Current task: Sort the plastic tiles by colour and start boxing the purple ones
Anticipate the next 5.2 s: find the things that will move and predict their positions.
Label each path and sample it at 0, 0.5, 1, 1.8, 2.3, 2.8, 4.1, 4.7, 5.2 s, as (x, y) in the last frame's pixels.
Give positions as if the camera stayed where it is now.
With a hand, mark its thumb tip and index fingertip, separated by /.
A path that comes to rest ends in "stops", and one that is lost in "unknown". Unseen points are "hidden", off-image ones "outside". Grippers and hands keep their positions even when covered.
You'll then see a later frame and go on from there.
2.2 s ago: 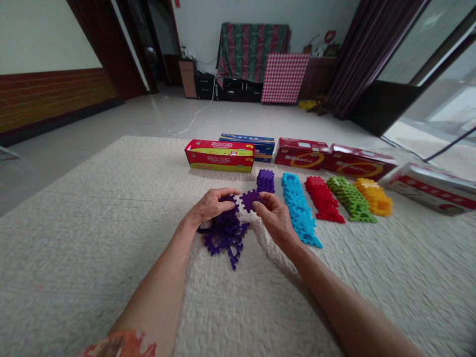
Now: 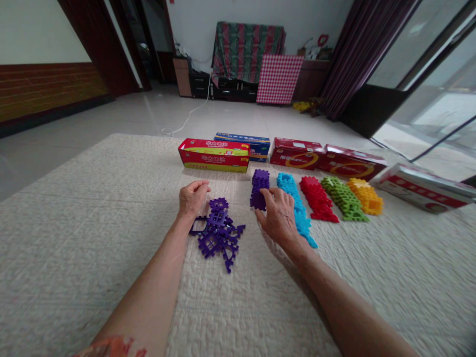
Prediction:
purple square cut-out tile: (219, 205) (219, 205) (221, 201) (248, 202) (260, 198) (258, 203) hidden hidden hidden
purple square window tile: (216, 218) (216, 218) (216, 218) (216, 218) (216, 218) (216, 218) (226, 215) (257, 209) hidden
left hand: (207, 185)/(208, 183) (216, 194)/(216, 190) (224, 206)/(228, 191) (244, 207)/(252, 191) (199, 178)/(198, 173) (200, 181)/(199, 176) (217, 202)/(221, 196) stops
right hand: (259, 207)/(260, 191) (247, 215)/(240, 205) (240, 221)/(233, 217) (244, 211)/(249, 187) (261, 207)/(260, 189) (260, 212)/(257, 194) (238, 223)/(232, 207) (265, 219)/(258, 201) (262, 230)/(248, 215)

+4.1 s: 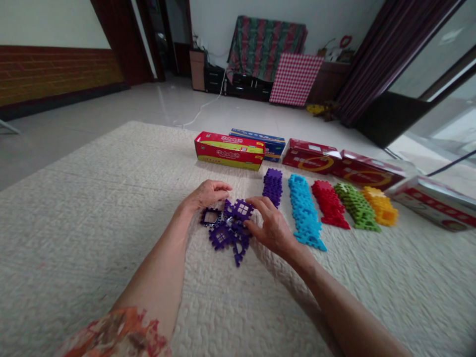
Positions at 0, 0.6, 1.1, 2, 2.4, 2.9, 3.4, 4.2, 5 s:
purple square window tile: (241, 209) (271, 207) hidden hidden hidden hidden hidden hidden hidden
purple square window tile: (220, 237) (220, 237) (220, 237) (220, 237) (219, 234) (237, 222) (251, 226) (250, 234) (274, 215)
purple open square frame tile: (210, 217) (210, 217) (210, 217) (209, 234) (208, 243) (207, 258) stops
purple triangular tile: (253, 228) (253, 228) (253, 228) (259, 243) (258, 245) (253, 253) (250, 268) stops
left hand: (230, 196)/(233, 191) (230, 196)/(232, 191) (230, 196)/(232, 190) (223, 237)/(221, 216) (227, 250)/(225, 235) (237, 222)/(235, 217) (249, 222)/(249, 218) (265, 239)/(268, 225) (212, 200)/(217, 192)
right hand: (250, 219)/(246, 203) (277, 218)/(271, 199) (273, 228)/(261, 212) (255, 239)/(257, 237) (263, 242)/(258, 241) (257, 248)/(255, 252) (266, 248)/(265, 233) (254, 258)/(259, 234) (274, 224)/(277, 208)

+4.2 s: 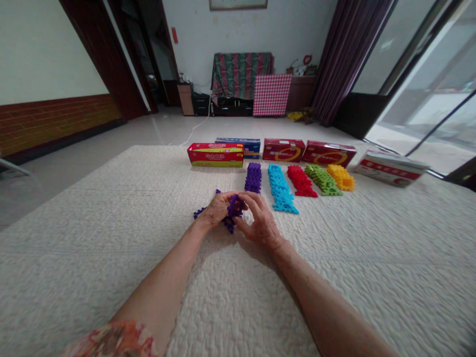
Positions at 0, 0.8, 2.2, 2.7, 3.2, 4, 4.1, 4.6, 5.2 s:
purple square window tile: (236, 205) (256, 194) hidden hidden hidden hidden hidden hidden hidden
purple square lattice tile: hidden (224, 205) (226, 204) (228, 203) (231, 196) (252, 191) (253, 193) (253, 194) hidden
purple triangular tile: (221, 194) (221, 194) (221, 194) (221, 194) (221, 194) (221, 194) (221, 194) (221, 194) (217, 207)
left hand: (243, 201)/(248, 196) (205, 188)/(209, 182) (219, 200)/(225, 203) (224, 207)/(228, 205) (226, 192)/(228, 199) (219, 189)/(223, 189) (212, 188)/(217, 187) (210, 190)/(216, 187) (212, 198)/(220, 199)
right hand: (237, 217)/(236, 195) (255, 199)/(254, 185) (234, 210)/(230, 211) (241, 209)/(233, 203) (240, 205)/(234, 191) (252, 201)/(247, 184) (255, 200)/(251, 184) (254, 202)/(250, 186) (226, 238)/(220, 220)

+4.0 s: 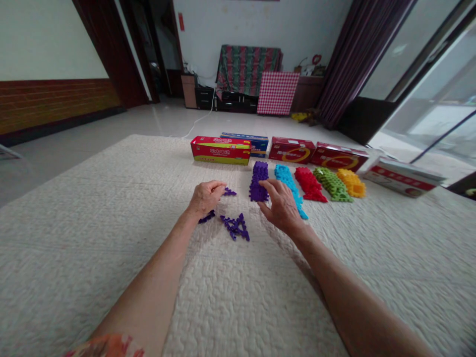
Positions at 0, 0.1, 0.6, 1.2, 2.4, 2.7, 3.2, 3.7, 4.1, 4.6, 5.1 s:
purple open square frame tile: (207, 216) (207, 216) (207, 216) (207, 216) (207, 216) (202, 220) (215, 201) (234, 203) (242, 195) (248, 195) (265, 197)
purple triangular tile: (229, 192) (229, 192) (229, 192) (221, 206) (230, 213) (230, 218) (227, 227) stops
purple triangular tile: (231, 227) (231, 227) (231, 227) (231, 228) hidden hidden hidden hidden (260, 243) stops
purple triangular tile: (242, 227) (242, 227) (242, 227) (238, 231) hidden hidden hidden hidden hidden hidden (271, 235)
left hand: (225, 188)/(228, 187) (217, 186)/(222, 185) (215, 188)/(221, 184) (216, 196)/(224, 198) (209, 192)/(212, 189) (212, 218)/(216, 200) (219, 194)/(220, 186) (236, 191)/(234, 184) (235, 191)/(236, 187) (241, 193)/(242, 185) (220, 187)/(219, 181)
right hand: (259, 203)/(256, 185) (263, 202)/(260, 185) (261, 204)/(259, 187) (231, 242)/(224, 222) (235, 218)/(232, 217) (234, 224)/(228, 223) (235, 223)/(231, 218) (237, 213)/(234, 195) (240, 205)/(244, 187) (242, 204)/(244, 181) (262, 204)/(259, 188)

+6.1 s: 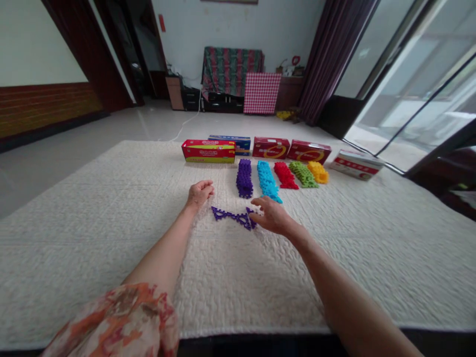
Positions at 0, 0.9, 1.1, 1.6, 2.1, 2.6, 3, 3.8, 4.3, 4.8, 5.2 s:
purple triangular tile: (242, 220) (242, 220) (242, 220) (242, 220) (242, 220) (242, 220) (242, 220) (242, 220) (234, 213) (241, 213) (242, 214)
purple triangular tile: (251, 217) (243, 204) (242, 197) (252, 207) (248, 216) (250, 207) (246, 192) (244, 195) hidden hidden hidden
right hand: (252, 214)/(251, 204) (251, 213)/(241, 198) (249, 203)/(242, 194) (256, 213)/(248, 201) (255, 216)/(239, 209) (253, 208)/(244, 200) (247, 195)/(244, 186) (245, 199)/(242, 190) (234, 228)/(233, 220) (247, 214)/(244, 210) (252, 221)/(241, 221)

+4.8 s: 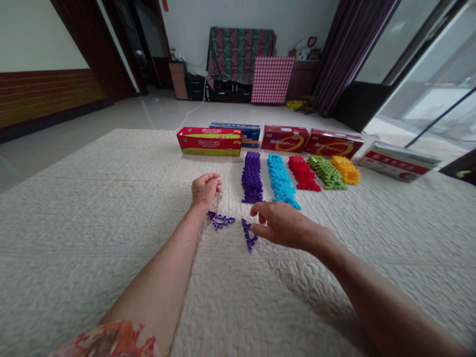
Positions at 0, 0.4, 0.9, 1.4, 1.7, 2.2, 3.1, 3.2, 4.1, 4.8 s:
purple triangular tile: (219, 220) (219, 220) (219, 220) (219, 220) (219, 220) (219, 220) (234, 222) (234, 221) (250, 203) hidden
purple triangular tile: (248, 234) (249, 236) (256, 222) (252, 197) (251, 199) hidden hidden hidden hidden hidden
right hand: (254, 226)/(251, 220) (261, 235)/(246, 235) (270, 225)/(264, 225) (259, 202)/(252, 196) (259, 200)/(251, 194) (248, 210)/(236, 200) (240, 225)/(232, 217) (239, 226)/(233, 221) (253, 211)/(245, 195) (247, 214)/(237, 201)

